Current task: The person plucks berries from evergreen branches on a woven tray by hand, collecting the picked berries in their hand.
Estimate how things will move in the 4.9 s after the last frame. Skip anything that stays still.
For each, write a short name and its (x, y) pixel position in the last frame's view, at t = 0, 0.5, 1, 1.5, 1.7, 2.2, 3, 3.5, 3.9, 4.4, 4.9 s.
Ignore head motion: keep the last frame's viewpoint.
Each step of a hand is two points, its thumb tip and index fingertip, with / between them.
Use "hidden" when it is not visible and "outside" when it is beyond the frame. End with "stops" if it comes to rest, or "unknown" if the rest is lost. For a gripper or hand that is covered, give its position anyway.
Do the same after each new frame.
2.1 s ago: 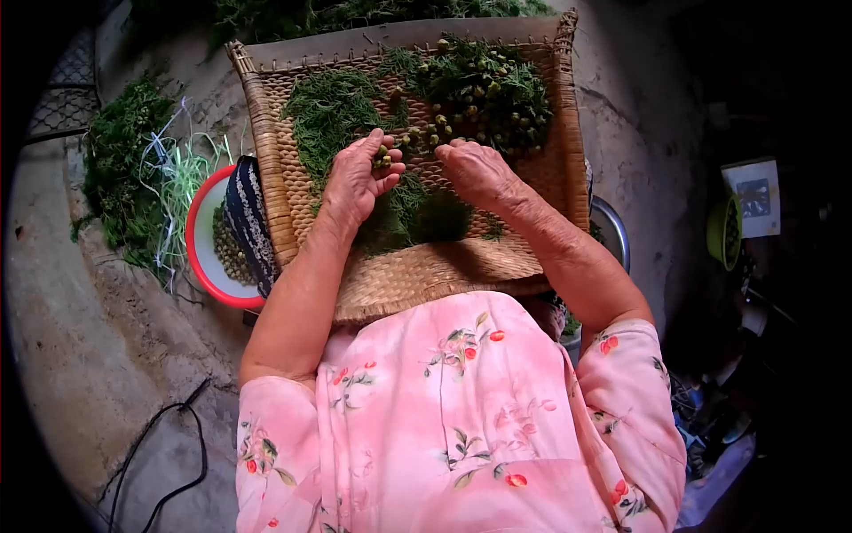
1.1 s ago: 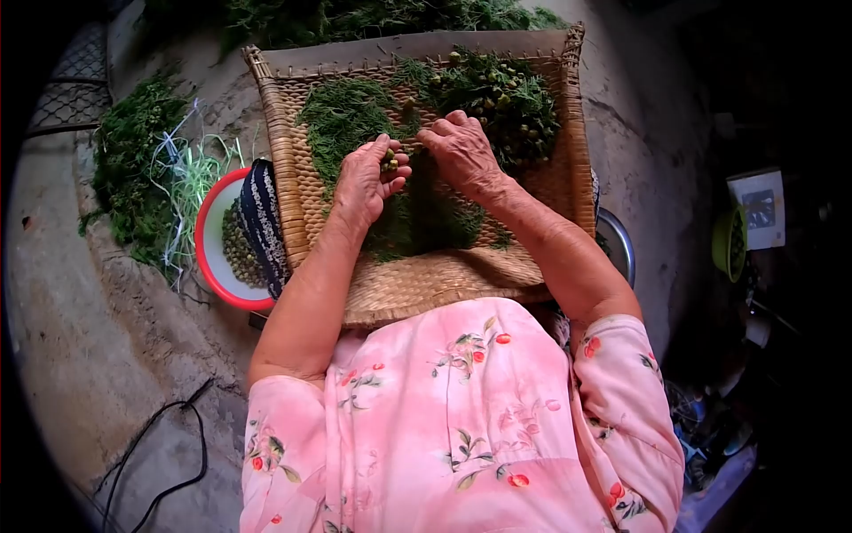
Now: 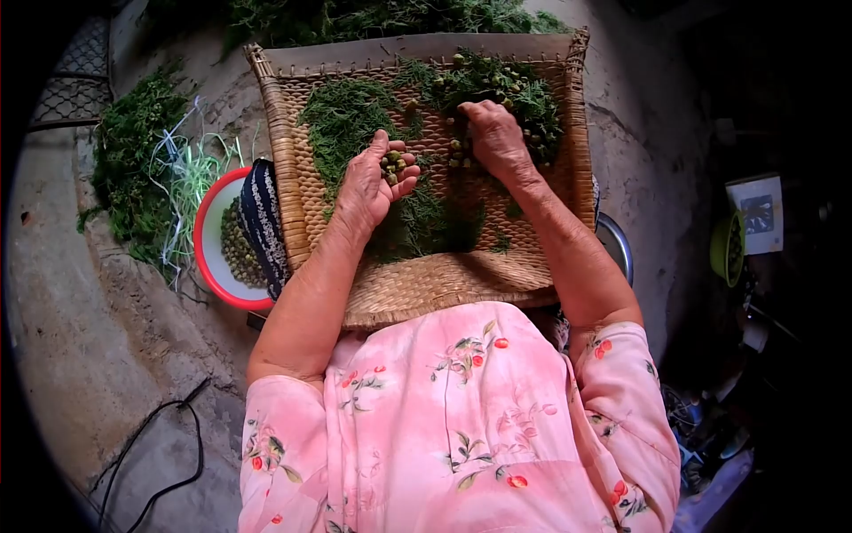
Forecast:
handful of green berries: (391, 167) (367, 159) (344, 148) (359, 149) (364, 156) (360, 151) (355, 150) (356, 149) (356, 150) (365, 148) (370, 148)
left hand: (380, 130)/(400, 144) (350, 130)/(371, 137) (323, 124)/(345, 127) (341, 121)/(363, 128) (346, 125)/(367, 133) (340, 119)/(364, 127) (336, 120)/(357, 125) (339, 119)/(359, 125) (336, 120)/(359, 126) (344, 116)/(369, 122) (348, 115)/(376, 121)
right hand: (473, 122)/(468, 113) (453, 136)/(446, 127) (393, 164)/(389, 160) (415, 106)/(416, 100) (407, 115)/(407, 106) (418, 90)/(436, 57) (479, 63)/(474, 60) (457, 55)/(451, 51) (446, 75)/(446, 69) (381, 140)/(371, 124) (383, 138)/(390, 127)

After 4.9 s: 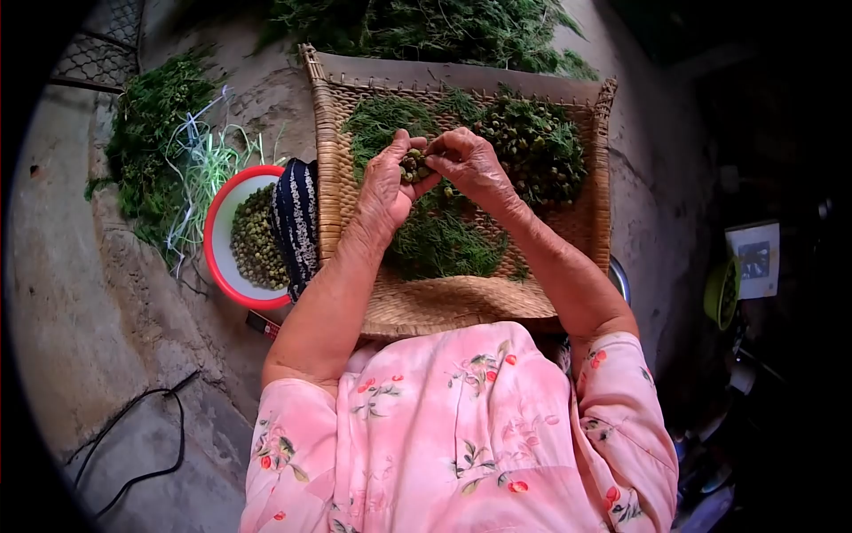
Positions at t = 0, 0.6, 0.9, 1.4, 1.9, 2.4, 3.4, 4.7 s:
handful of green berries: (413, 165) (389, 160) (398, 165) (404, 166) (400, 165) (400, 169) (410, 175) (418, 176)
left hand: (397, 130)/(421, 140) (376, 127)/(393, 135) (388, 133)/(403, 142) (380, 132)/(408, 142) (379, 131)/(405, 143) (384, 133)/(404, 144) (400, 140)/(417, 153) (398, 138)/(423, 152)
right hand: (428, 157)/(434, 148) (449, 141)/(446, 139) (456, 147)/(444, 135) (423, 148)/(422, 131) (440, 133)/(443, 131) (446, 154)/(444, 148) (468, 155)/(464, 151) (431, 155)/(428, 151)

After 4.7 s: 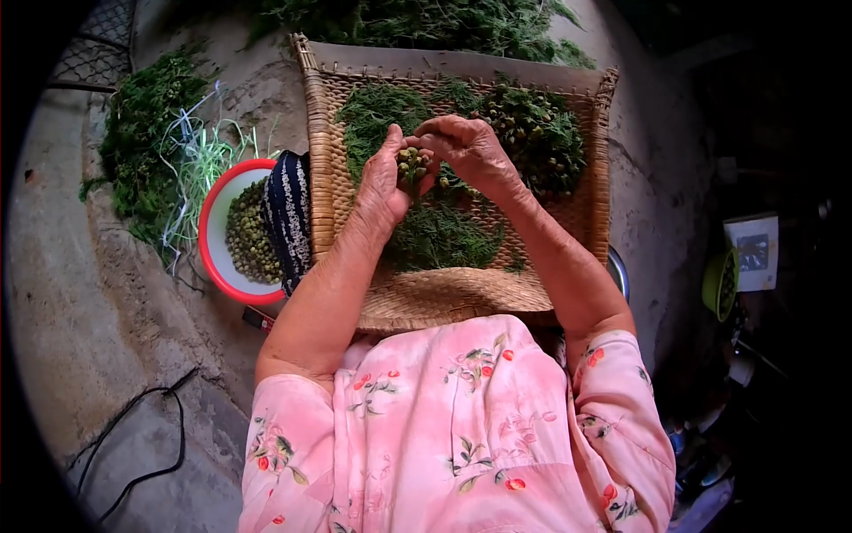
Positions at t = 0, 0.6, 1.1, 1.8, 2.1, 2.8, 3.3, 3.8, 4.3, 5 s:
handful of green berries: (413, 164) (407, 159) hidden hidden hidden (565, 259) (619, 291) hidden hidden hidden
left hand: (392, 125)/(418, 139) (392, 123)/(398, 121) (466, 151)/(462, 143) (514, 220)/(513, 184) (513, 216)/(513, 179) (499, 330)/(482, 314) (476, 340)/(466, 303) (491, 351)/(484, 330) (480, 316)/(465, 314) (417, 170)/(421, 165)
right hand: (426, 141)/(423, 138) (435, 136)/(414, 151) (431, 152)/(420, 135) (484, 173)/(470, 167) (491, 171)/(479, 175) (574, 217)/(562, 229) (643, 292)/(630, 282) (682, 233)/(677, 219) (520, 174)/(518, 169) (506, 162)/(500, 152)

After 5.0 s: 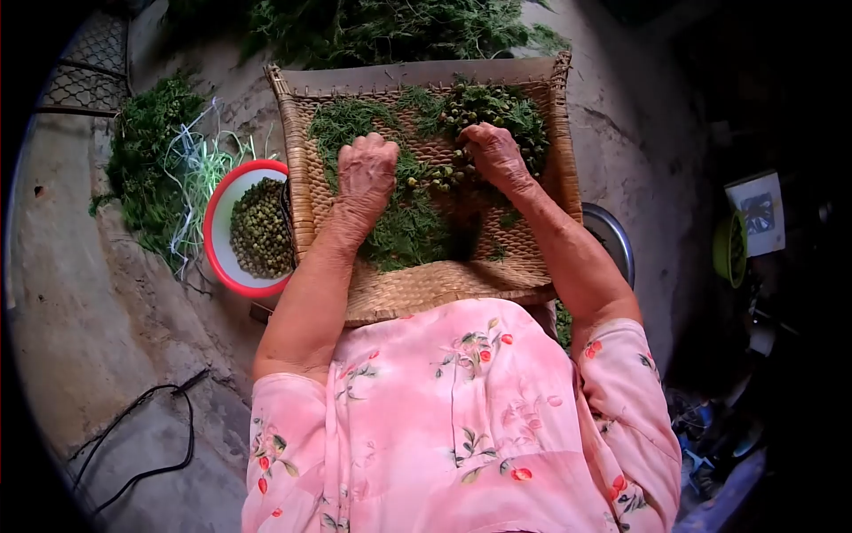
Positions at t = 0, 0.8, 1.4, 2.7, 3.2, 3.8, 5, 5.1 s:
left hand: (382, 160)/(385, 155) (402, 163)/(404, 159) (398, 158)/(408, 169) (423, 200)/(422, 190) (413, 172)/(417, 171) (400, 157)/(417, 171) (395, 157)/(411, 168) (394, 156)/(410, 168)
right hand: (469, 146)/(463, 137) (452, 172)/(440, 165) (439, 164)/(435, 157) (460, 175)/(456, 166) (449, 171)/(449, 161) (455, 180)/(453, 177) (457, 164)/(452, 155) (455, 161)/(449, 149)

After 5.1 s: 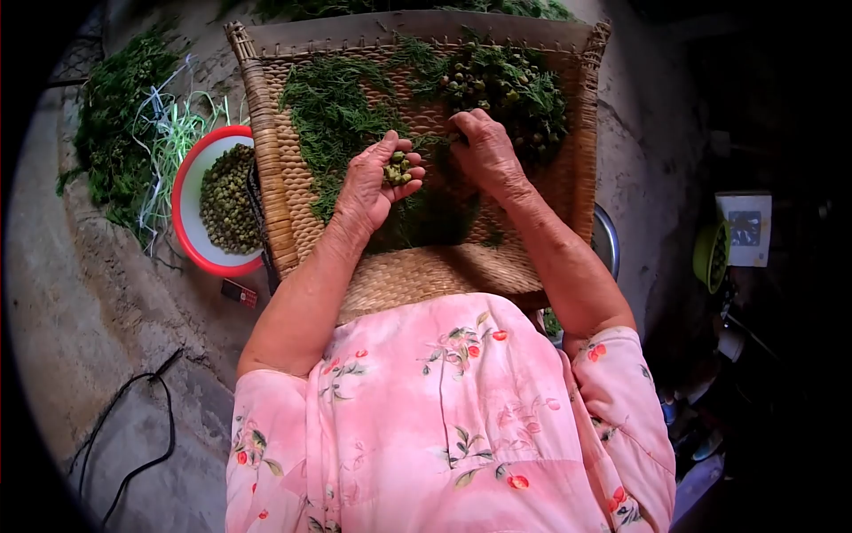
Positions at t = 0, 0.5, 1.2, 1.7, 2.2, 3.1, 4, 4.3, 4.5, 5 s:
handful of green berries: (397, 169) (397, 168) (397, 167) (391, 166) (393, 167) (404, 174) (383, 159) stops
left hand: (390, 131)/(407, 145) (388, 129)/(409, 144) (390, 129)/(407, 142) (383, 127)/(402, 141) (386, 127)/(404, 142) (403, 136)/(423, 150) (372, 123)/(391, 132) (374, 126)/(392, 134) (375, 126)/(393, 134) (364, 121)/(393, 134)
right hand: (459, 140)/(454, 126) (479, 124)/(475, 107) (450, 131)/(453, 106) (453, 144)/(451, 132) (463, 192)/(461, 189) (436, 143)/(440, 134) (423, 226)/(418, 223) (419, 240)/(418, 238) (414, 240)/(411, 239) (397, 248)/(393, 244)

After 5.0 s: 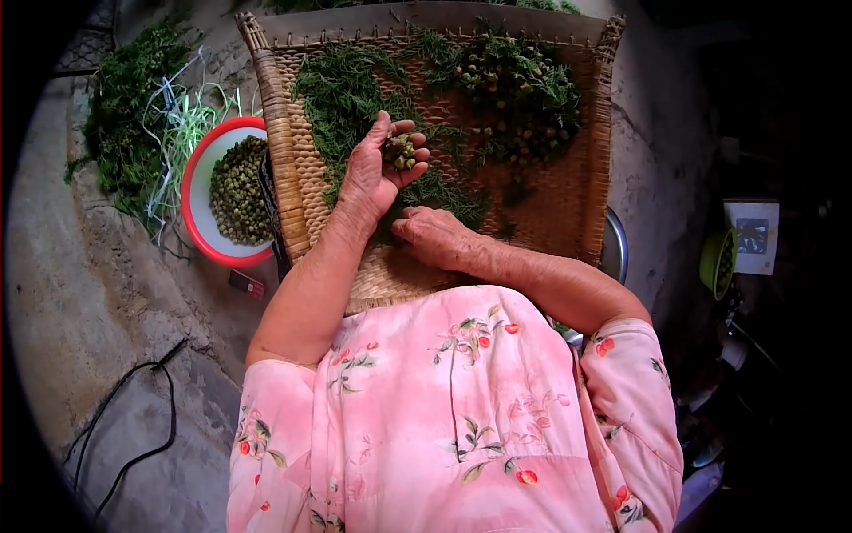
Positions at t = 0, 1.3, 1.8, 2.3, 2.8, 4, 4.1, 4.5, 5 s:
handful of green berries: (399, 151) (403, 156) (415, 160) (396, 150) (407, 157) (392, 143) stops
left hand: (381, 112)/(409, 126) (395, 120)/(413, 129) (406, 120)/(429, 134) (383, 113)/(404, 122) (397, 119)/(417, 132) (380, 113)/(396, 120) (376, 112)/(392, 119) stops
right hand: (409, 241)/(405, 237) (459, 230)/(460, 231) (486, 137)/(481, 129) (501, 124)/(492, 114) (484, 132)/(478, 125) (450, 144)/(452, 137) (439, 153)/(436, 146) (434, 140)/(431, 123) (474, 128)/(476, 123)

